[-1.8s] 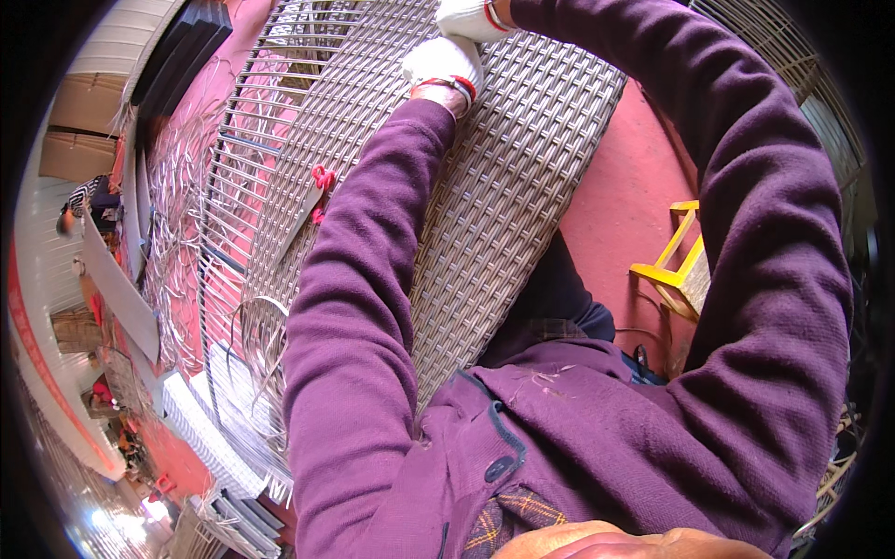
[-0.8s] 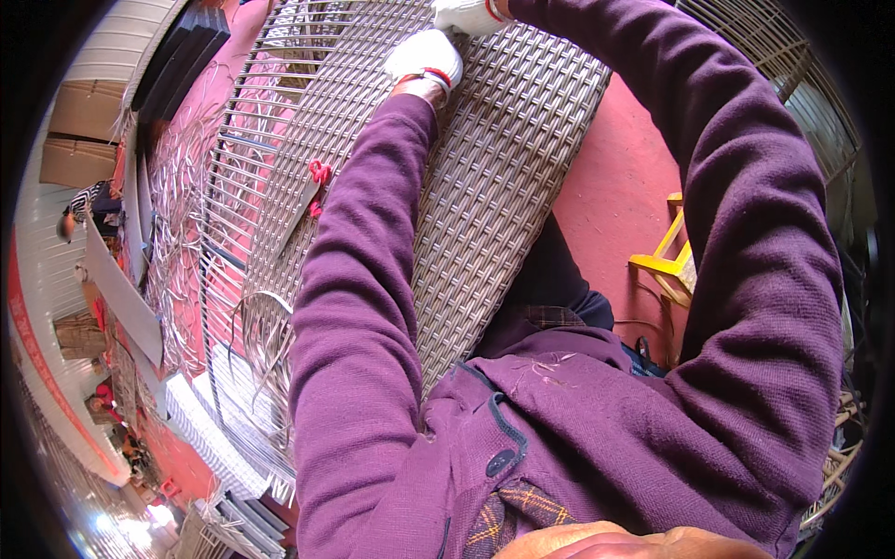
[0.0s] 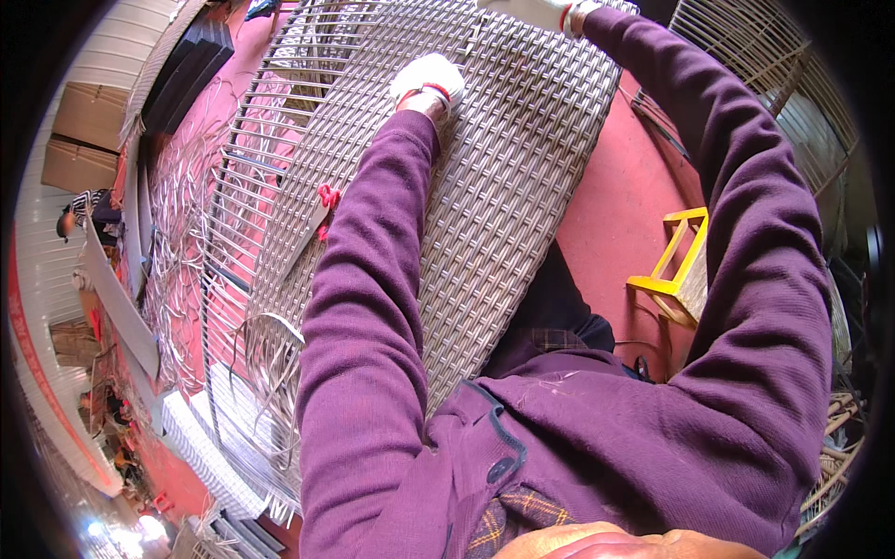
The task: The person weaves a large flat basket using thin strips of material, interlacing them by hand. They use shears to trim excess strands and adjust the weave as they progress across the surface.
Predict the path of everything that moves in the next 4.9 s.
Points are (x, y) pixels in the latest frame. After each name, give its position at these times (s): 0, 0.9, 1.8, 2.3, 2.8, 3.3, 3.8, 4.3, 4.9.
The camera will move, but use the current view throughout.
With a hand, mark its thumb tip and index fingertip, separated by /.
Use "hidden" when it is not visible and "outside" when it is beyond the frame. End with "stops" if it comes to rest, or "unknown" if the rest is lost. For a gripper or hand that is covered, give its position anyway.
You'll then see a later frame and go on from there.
thin wicker strip: (474, 38) hidden hidden hidden hidden (454, 56) (437, 97) hidden hidden
left hand: (452, 75)/(442, 77) (466, 50)/(462, 50) (467, 44)/(458, 49) (463, 49)/(457, 49) (459, 49)/(446, 50) (446, 48)/(440, 50) (432, 112)/(421, 110) (444, 116)/(438, 113) (451, 108)/(442, 103)
right hand: (492, 4)/(484, 4) (479, 37)/(465, 37) (472, 40)/(469, 38) (482, 38)/(474, 34) (469, 41)/(465, 38) (474, 33)/(473, 28) (458, 84)/(452, 82) (454, 78)/(455, 76) (449, 75)/(450, 72)

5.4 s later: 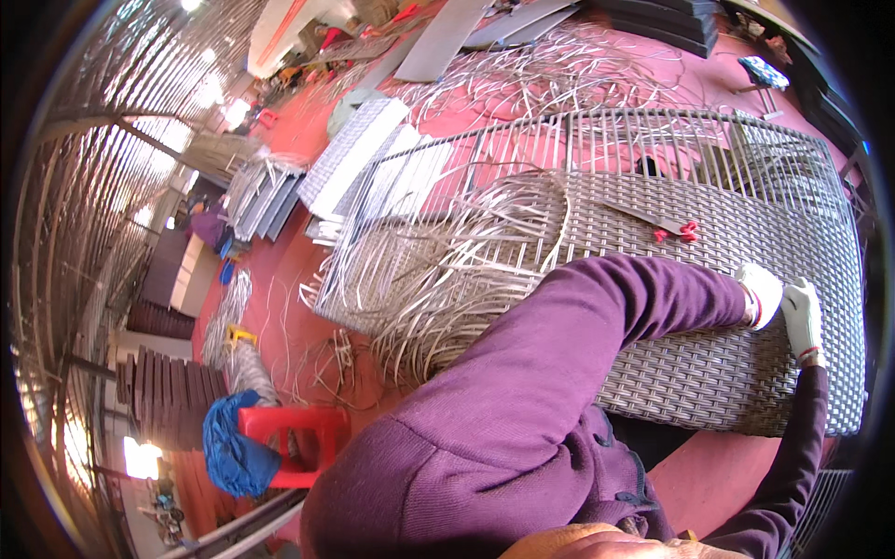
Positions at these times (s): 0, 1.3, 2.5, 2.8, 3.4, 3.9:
thin wicker strip: hidden (733, 270) (556, 247) (509, 260) (496, 202) (489, 151)
left hand: (762, 311)/(762, 301) (723, 233)/(721, 240) (507, 259)/(511, 252) (499, 262)/(499, 254) (492, 258)/(492, 243) (513, 231)/(519, 241)
right hand: (786, 299)/(788, 299) (767, 304)/(769, 302) (652, 270)/(654, 263) (541, 254)/(539, 245) (499, 232)/(498, 226) (500, 191)/(496, 189)

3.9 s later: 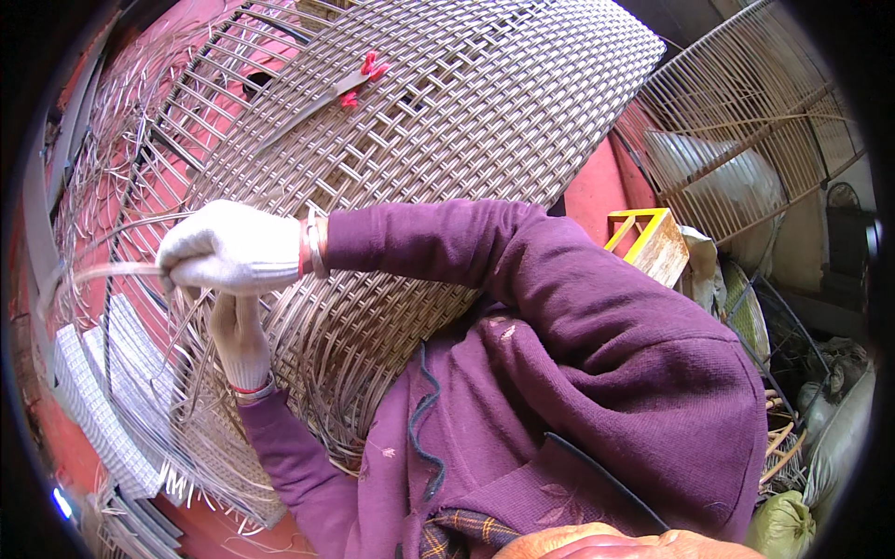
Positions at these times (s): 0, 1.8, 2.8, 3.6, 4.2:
large woven wicker panel on metal frame: (378, 161) (378, 161) (378, 161) (311, 280) (288, 273)
red-handled shears: (338, 91) (370, 86) (626, 141) hidden hidden
thin wicker strip: (126, 270) (244, 336) hidden hidden hidden
left hand: (237, 285)/(251, 282) (229, 362)/(230, 354) (310, 241)/(290, 233) (346, 438)/(368, 436) (346, 412)/(338, 410)
right hand: (183, 284)/(177, 287) (359, 155)/(338, 139) (642, 119)/(643, 104) (607, 80)/(598, 66) (597, 56)/(583, 69)

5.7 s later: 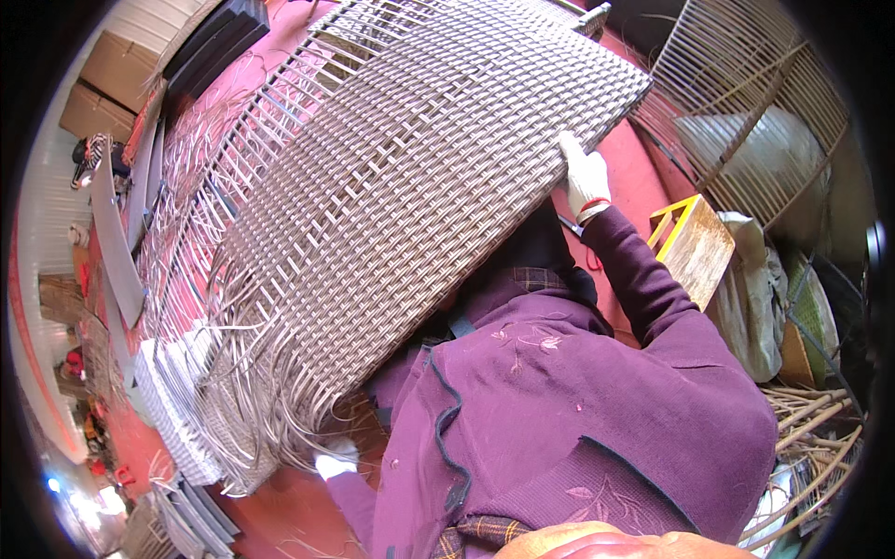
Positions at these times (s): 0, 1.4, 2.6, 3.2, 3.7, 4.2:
large woven wicker panel on metal frame: (371, 196) (437, 160) stops
left hand: (337, 445)/(332, 449) (423, 114)/(423, 104) (422, 93)/(421, 79) (426, 102)/(432, 87) (411, 94)/(416, 84) (398, 81)/(401, 71)
right hand: (567, 130)/(560, 137) (476, 71)/(471, 71) (474, 55)/(459, 49) (459, 52)/(450, 52) (454, 59)/(437, 56) (434, 49)/(420, 46)

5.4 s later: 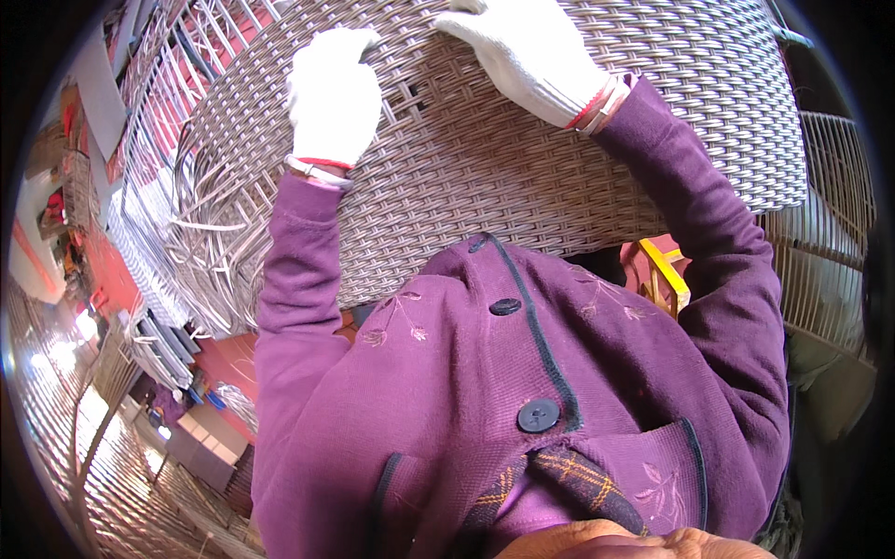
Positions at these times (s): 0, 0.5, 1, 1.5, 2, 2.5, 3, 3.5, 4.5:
left hand: (353, 58)/(368, 37) (371, 74)/(386, 50) (324, 99)/(336, 72) (306, 127)/(308, 100) (277, 163)/(285, 142) (297, 82)/(304, 60) (297, 93)/(308, 82) outside (399, 31)/(398, 14)
right hand: (475, 44)/(452, 23) (487, 57)/(451, 40) (412, 89)/(401, 77) (374, 101)/(343, 85) (358, 110)/(340, 93) (362, 48)/(343, 31) (379, 70)/(363, 52) outside outside

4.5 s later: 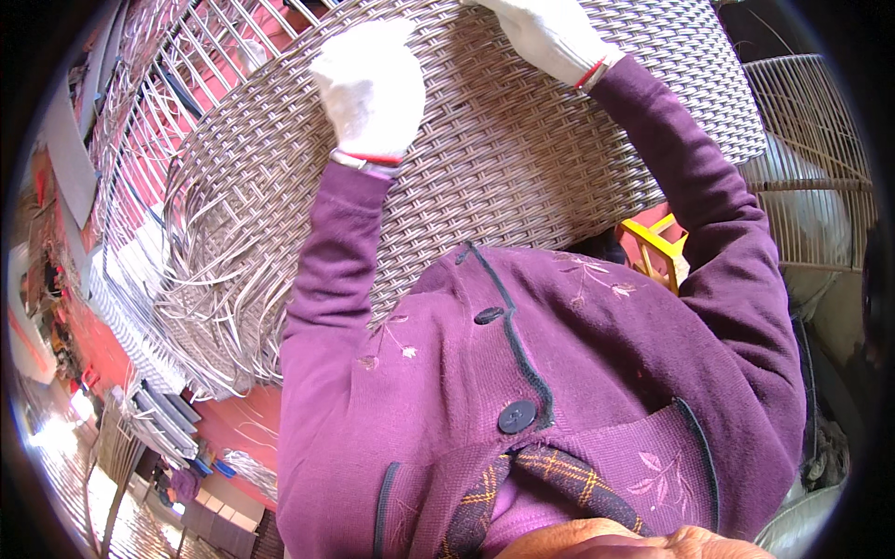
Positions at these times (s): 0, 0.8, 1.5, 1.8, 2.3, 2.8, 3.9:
left hand: (397, 48)/(395, 32) (382, 30)/(396, 5) outside (405, 9)/outside (224, 184)/(231, 170) (272, 193)/(275, 173) (253, 150)/(254, 131)
right hand: (493, 7)/outside outside outside outside (260, 162)/(252, 161) (325, 152)/(302, 149) (291, 107)/(270, 106)

